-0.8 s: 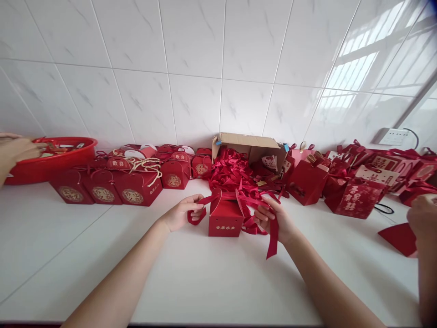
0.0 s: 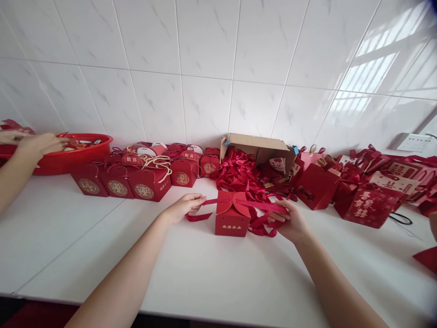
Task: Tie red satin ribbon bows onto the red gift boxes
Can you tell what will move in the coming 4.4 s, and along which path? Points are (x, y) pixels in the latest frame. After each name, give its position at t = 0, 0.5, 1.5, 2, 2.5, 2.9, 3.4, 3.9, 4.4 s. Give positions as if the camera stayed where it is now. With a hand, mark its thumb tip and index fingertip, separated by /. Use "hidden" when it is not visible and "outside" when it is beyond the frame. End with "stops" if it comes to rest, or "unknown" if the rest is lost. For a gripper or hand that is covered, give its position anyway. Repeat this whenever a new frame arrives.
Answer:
small red gift box with gold emblem: (232, 216) (233, 215) (235, 213) (239, 207) (234, 207) (231, 212) (239, 213) stops
red satin ribbon: (236, 201) (239, 196) (239, 190) (243, 187) (237, 186) (234, 190) (242, 191) stops
left hand: (209, 200)/(203, 206) (207, 192)/(203, 204) (212, 144)/(213, 150) unknown
right hand: (276, 200)/(288, 213) (276, 203)/(272, 201) (272, 168)/(265, 173) (269, 150)/(267, 153) (283, 139)/(279, 141) (284, 137)/(280, 141) (295, 134)/(290, 136) (299, 132)/(295, 132) (266, 144)/(261, 143)

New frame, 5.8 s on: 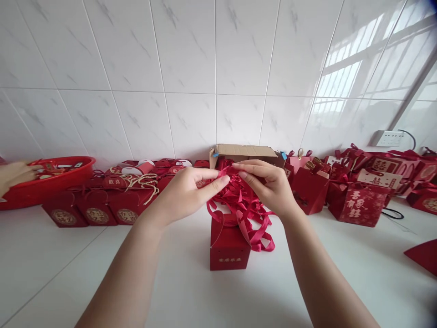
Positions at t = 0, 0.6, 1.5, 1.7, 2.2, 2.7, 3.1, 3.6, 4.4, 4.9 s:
small red gift box with gold emblem: (229, 244) (231, 247) (229, 245) (229, 245) (231, 246) (233, 247) (239, 251) (237, 251) (234, 249) (240, 257)
red satin ribbon: (227, 187) (232, 220) (230, 225) (230, 226) (230, 229) (234, 228) (244, 212) (237, 216) (231, 226) (227, 227)
left hand: (229, 180)/(228, 184) (165, 246)/(163, 240) (220, 227)/(210, 234) (217, 226)/(202, 236) (210, 224)/(188, 232) (206, 215)/(197, 216) (238, 213)/(230, 212) (235, 208)/(224, 206) (221, 221)/(209, 232) (223, 219)/(216, 234)
right hand: (243, 174)/(232, 168) (302, 230)/(302, 235) (241, 221)/(254, 235) (246, 223)/(260, 232) (256, 227)/(272, 233) (262, 223)/(270, 243) (259, 201)/(261, 222) (236, 218)/(231, 223) (238, 220)/(239, 230) (238, 225)/(231, 229)

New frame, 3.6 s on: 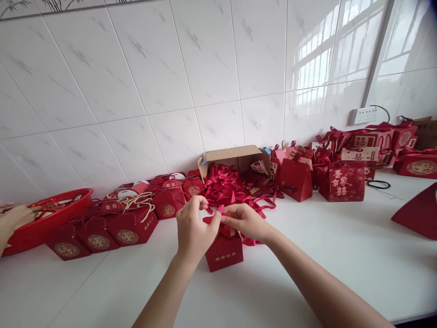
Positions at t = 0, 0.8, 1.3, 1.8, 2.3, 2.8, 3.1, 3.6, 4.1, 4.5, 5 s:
small red gift box with gold emblem: (224, 248) (224, 248) (227, 253) (227, 252) (226, 254) (225, 257) (227, 259) (221, 256) (221, 257) (218, 263) (219, 261)
red satin ribbon: (221, 216) (219, 227) (213, 228) (220, 222) (221, 222) (218, 225) (218, 227) (220, 225) (222, 231) (219, 236) (217, 238)
left hand: (218, 209)/(207, 209) (210, 225)/(201, 237) (206, 221)/(201, 236) (224, 184)/(227, 189) (218, 222)/(216, 226) (218, 227)/(212, 230) (216, 225)/(213, 230) (222, 230)/(219, 228) (216, 231)/(220, 231) (214, 234)/(220, 235) (210, 231)/(216, 233)
right hand: (219, 218)/(217, 224) (224, 220)/(226, 230) (224, 225)/(220, 230) (219, 221)/(225, 239) (222, 218)/(222, 232) (221, 223)/(220, 225) (222, 226)/(222, 231) (218, 224)/(218, 234) (234, 228)/(232, 224) (221, 222)/(222, 225) (233, 235)/(210, 239)

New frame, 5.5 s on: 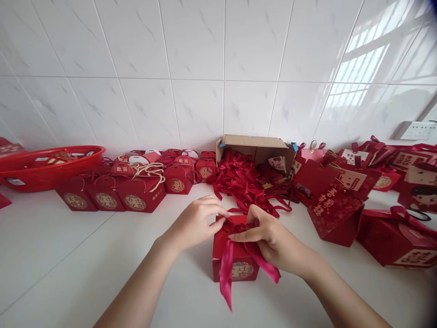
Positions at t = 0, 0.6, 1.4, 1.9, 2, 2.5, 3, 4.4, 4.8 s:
left hand: (221, 216)/(230, 220) (226, 219)/(233, 223) (223, 214)/(236, 216) (224, 214)/(230, 210) (222, 213)/(226, 217) (222, 213)/(232, 209) (228, 223)/(232, 224) (224, 225)/(236, 213) (223, 224)/(231, 224)

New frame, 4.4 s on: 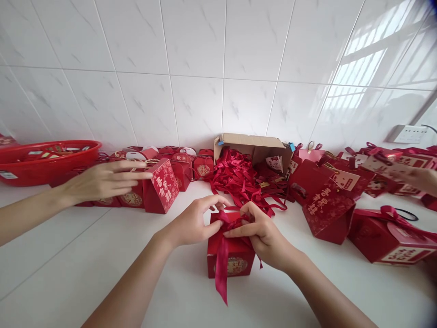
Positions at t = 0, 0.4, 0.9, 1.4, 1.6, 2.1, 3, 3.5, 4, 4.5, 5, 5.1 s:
red satin ribbon: (227, 226) (226, 227) (227, 222) (226, 221) (227, 221) (234, 224) (234, 224) (236, 224) stops
left hand: (220, 222)/(231, 210) (219, 221)/(227, 221) (229, 210)/(221, 225) (237, 213)/(223, 222) (238, 215)/(225, 222) (239, 219)/(219, 220) (239, 217)/(216, 222) (239, 221)/(215, 222) (239, 232)/(231, 226) (237, 220)/(228, 224) (242, 226)/(224, 228) (241, 226)/(223, 228)
right hand: (243, 229)/(222, 235) (247, 229)/(222, 235) (247, 228)/(223, 233) (245, 225)/(225, 233) (246, 223)/(228, 235) (242, 215)/(247, 213) (246, 209)/(247, 200) (250, 209)/(252, 202) (252, 205)/(254, 198) (251, 217)/(244, 206) (244, 213)/(244, 223) (244, 213)/(244, 224)

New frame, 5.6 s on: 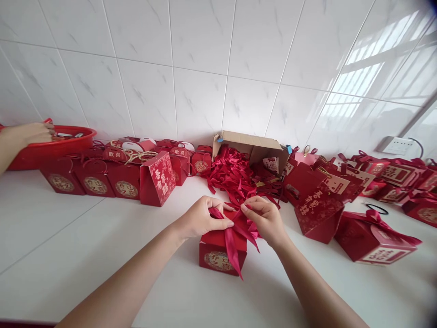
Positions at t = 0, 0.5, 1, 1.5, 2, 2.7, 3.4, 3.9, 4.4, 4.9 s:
small red gift box with gold emblem: (223, 246) (223, 248) (223, 249) (225, 251) (227, 252) (233, 255) (308, 175) (409, 200) (396, 215) (396, 215)
red satin ribbon: (234, 222) (234, 222) (229, 224) (228, 227) (229, 228) (235, 232) (326, 150) (413, 167) (397, 200) (397, 200)
left hand: (235, 223)/(216, 220) (237, 221)/(221, 221) (228, 203)/(227, 216) (228, 205)/(218, 216) (229, 202)/(218, 215) (217, 186)/(219, 198) (218, 190)/(214, 196) (222, 197)/(216, 197) (224, 200)/(218, 197) (222, 204)/(217, 199)
right hand: (241, 205)/(241, 215) (241, 204)/(241, 213) (229, 221)/(230, 223) (224, 227)/(228, 231) (229, 227)/(230, 232) (235, 234)/(237, 237) (330, 151)/(334, 155) (409, 173)/(414, 181) (415, 165)/(413, 169) (344, 242)/(350, 251)

